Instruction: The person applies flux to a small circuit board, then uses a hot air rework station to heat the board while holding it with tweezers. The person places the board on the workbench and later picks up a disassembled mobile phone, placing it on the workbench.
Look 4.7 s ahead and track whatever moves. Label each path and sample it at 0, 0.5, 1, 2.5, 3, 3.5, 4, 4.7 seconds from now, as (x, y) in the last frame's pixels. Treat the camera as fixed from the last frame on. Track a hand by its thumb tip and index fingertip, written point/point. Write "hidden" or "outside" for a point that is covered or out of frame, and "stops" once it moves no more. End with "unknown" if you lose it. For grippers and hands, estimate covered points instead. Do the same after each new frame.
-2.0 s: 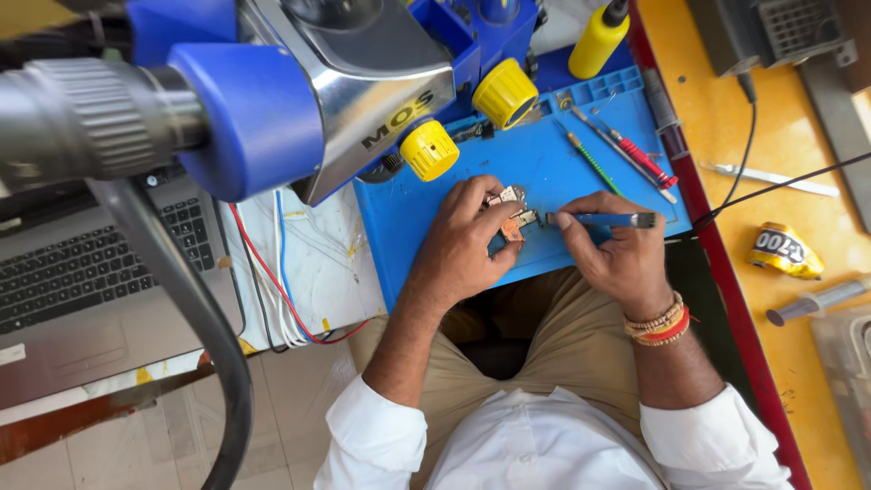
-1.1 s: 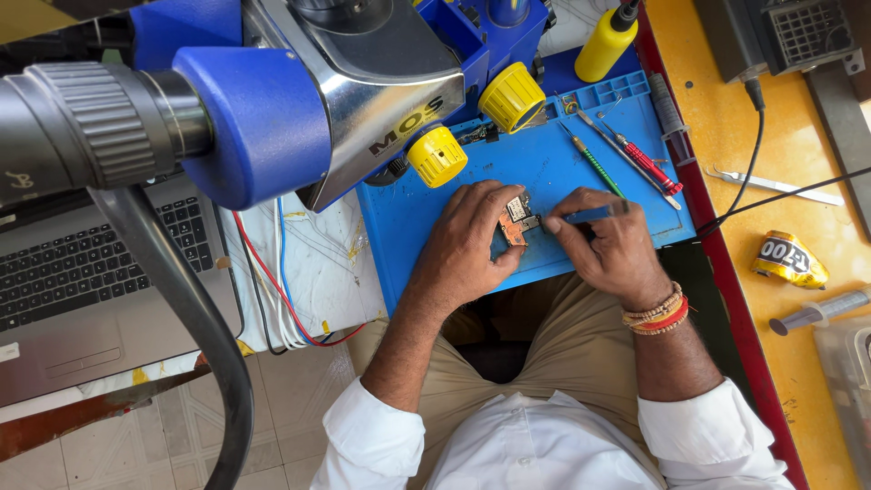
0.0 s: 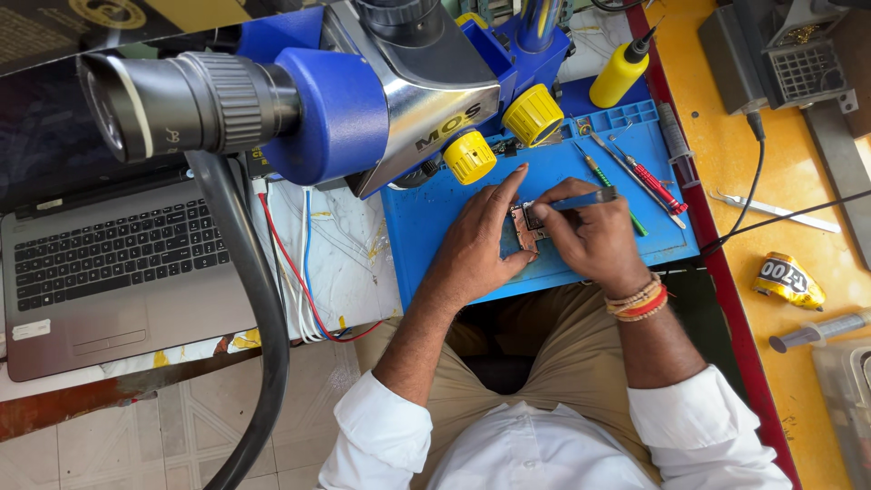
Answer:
small circuit board with copper shielding: (528, 226) (519, 235) (515, 238) (528, 237) (526, 241) (516, 263) (500, 258) (496, 253)
blue-handled flat brush tool: (574, 203) (553, 206) (541, 216) (585, 230) (582, 234) (609, 229) (617, 234) (550, 228)
left hand: (534, 258)/(523, 166) (528, 266)/(508, 168) (529, 269)/(506, 171) (528, 266)/(507, 172) (529, 271)/(507, 175) (502, 261)/(497, 187) (510, 288)/(494, 221) (494, 279)/(502, 205)
right hand: (540, 208)/(543, 205) (516, 210)/(523, 210) (514, 217)/(520, 215) (561, 234)/(568, 234) (556, 240)/(566, 240) (573, 230)/(576, 234) (580, 229)/(583, 234) (521, 231)/(530, 229)

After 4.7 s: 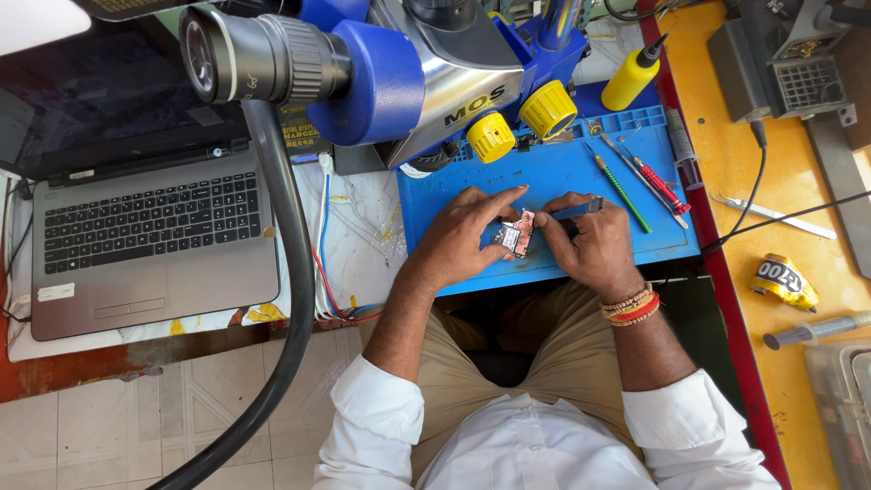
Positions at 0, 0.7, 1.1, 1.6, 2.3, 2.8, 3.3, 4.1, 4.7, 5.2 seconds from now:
blue-handled flat brush tool: (568, 212) (567, 212) (568, 211) (564, 225) (550, 221) (568, 230) (557, 239) (534, 208) (536, 217) (534, 217)
left hand: (510, 260)/(523, 188) (512, 250)/(524, 183) (512, 249)/(523, 182) (514, 258)/(521, 179) (512, 246)/(520, 184) (512, 246)/(520, 184) (513, 249)/(518, 182) (503, 247)/(511, 179) stops
right hand: (539, 214)/(548, 212) (540, 212)/(549, 210) (542, 213)/(550, 211) (533, 230)/(541, 228) (523, 230)/(530, 230) (540, 240)/(541, 234) (532, 246)/(535, 239) (508, 224)/(517, 218) (508, 225)/(515, 223) (509, 229)/(518, 228)

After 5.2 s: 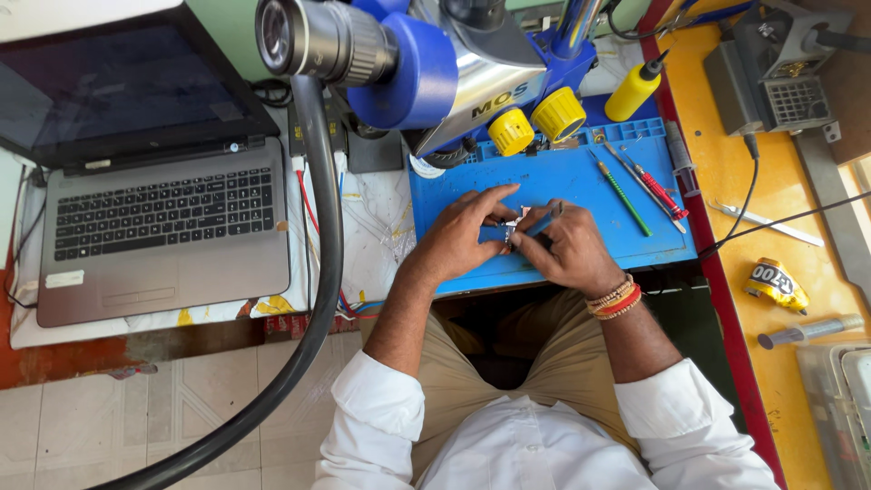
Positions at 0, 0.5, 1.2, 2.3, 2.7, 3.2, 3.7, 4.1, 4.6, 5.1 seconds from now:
small circuit board with copper shielding: (514, 226) (519, 230) (548, 300) (612, 373) (765, 468) (624, 312) (556, 237) (560, 234) (544, 222) (544, 222)
blue-handled flat brush tool: (539, 225) (599, 191) (611, 193) stops
left hand: (506, 251)/(516, 187) (510, 257)/(517, 190) (518, 308)/(544, 269) (582, 370)/(609, 341) outside/(785, 488) (608, 323)/(663, 281) (537, 237)/(583, 205) (553, 253)/(556, 204) (385, 156)/(364, 139) (360, 53)/(341, 34)
right hand: (515, 235)/(523, 235) (568, 202)/(583, 213) (612, 256)/(611, 245) (642, 413)/(651, 333) (611, 357)/(636, 309) (580, 337)/(590, 307) (568, 336)/(572, 315) (561, 340)/(564, 319) (554, 328)/(560, 312) (545, 330)/(553, 312)

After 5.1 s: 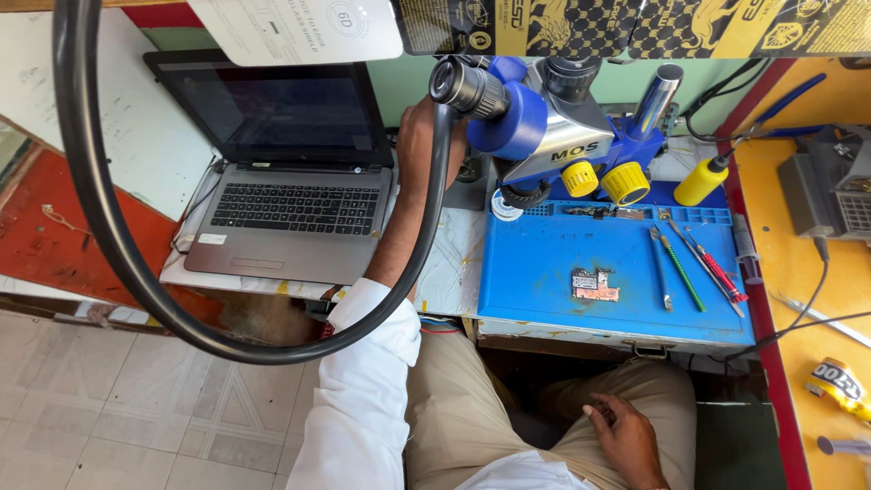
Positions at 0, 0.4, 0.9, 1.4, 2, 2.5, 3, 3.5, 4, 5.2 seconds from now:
hot air gun with black hose: (438, 122) (434, 120) (411, 96) (383, 176) (558, 427) (593, 450) (591, 446) (579, 443) (590, 445) (587, 225)
left hand: (468, 119)/(457, 104) (461, 104)/(459, 97) (446, 84)/(433, 71) (388, 179)/(371, 161) (563, 455)/(557, 407) (610, 482)/(602, 428) (603, 473)/(588, 425) (604, 473)/(589, 420) (618, 477)/(602, 422) (611, 239)/(595, 224)
right hand: (577, 399)/(589, 384) (577, 399)/(589, 384) (577, 400)/(589, 386) (587, 396)/(596, 407) (699, 388)/(601, 336) (728, 394)/(623, 338) (707, 390)/(607, 342) (695, 386)/(597, 346) (692, 384)/(595, 347) (556, 386)/(565, 370)

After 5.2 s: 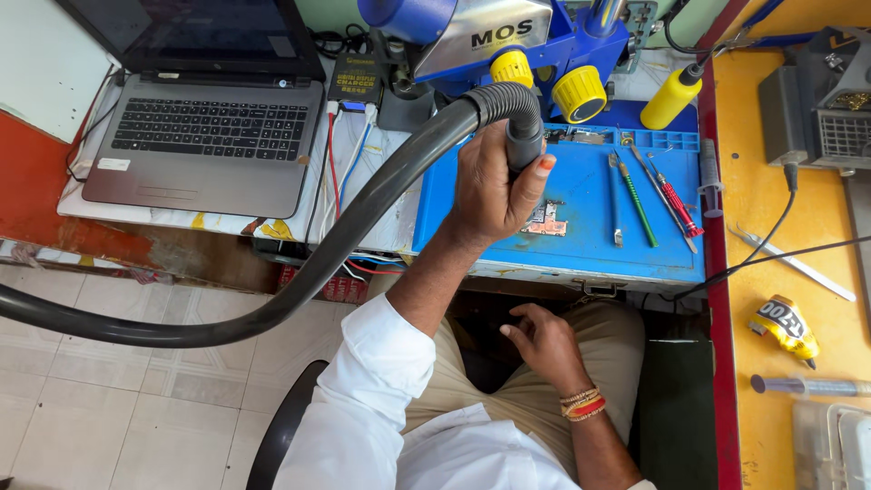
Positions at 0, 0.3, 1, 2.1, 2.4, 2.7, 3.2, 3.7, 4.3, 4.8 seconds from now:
hot air gun with black hose: (525, 143) (533, 143) (536, 150) (554, 157) (566, 157) (580, 155) (573, 152) (569, 144) (568, 142) (560, 140)
left hand: (552, 159)/(535, 141) (555, 165)/(537, 126) (559, 172)/(541, 134) (582, 176)/(567, 153) (595, 175)/(578, 156) (611, 174)/(593, 149) (600, 172)/(581, 135) (597, 165)/(576, 135) (595, 161)/(571, 120) (588, 159)/(565, 121)

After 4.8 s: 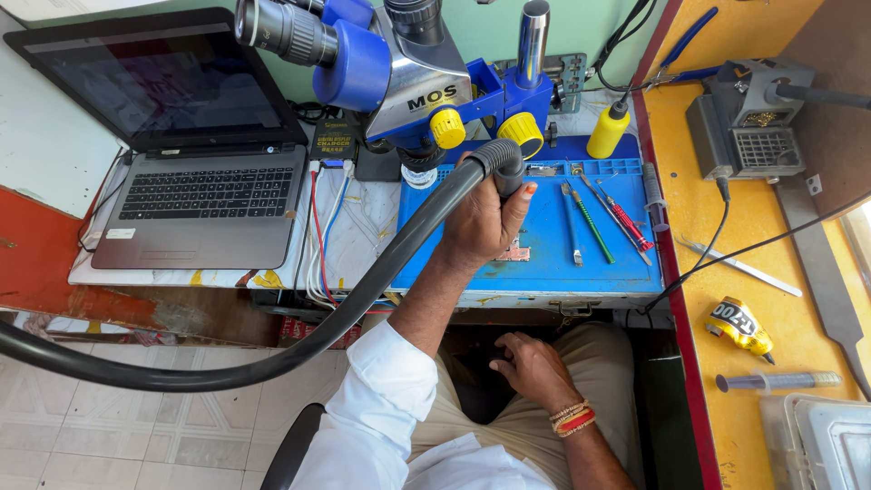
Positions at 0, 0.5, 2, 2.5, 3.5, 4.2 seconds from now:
hot air gun with black hose: (508, 177) (501, 173) (483, 172) (481, 170) (485, 171) (489, 176)
left hand: (533, 191)/(511, 161) (526, 192)/(507, 160) (509, 184)/(493, 163) (505, 187)/(490, 165) (510, 187)/(495, 173) (517, 186)/(502, 176)

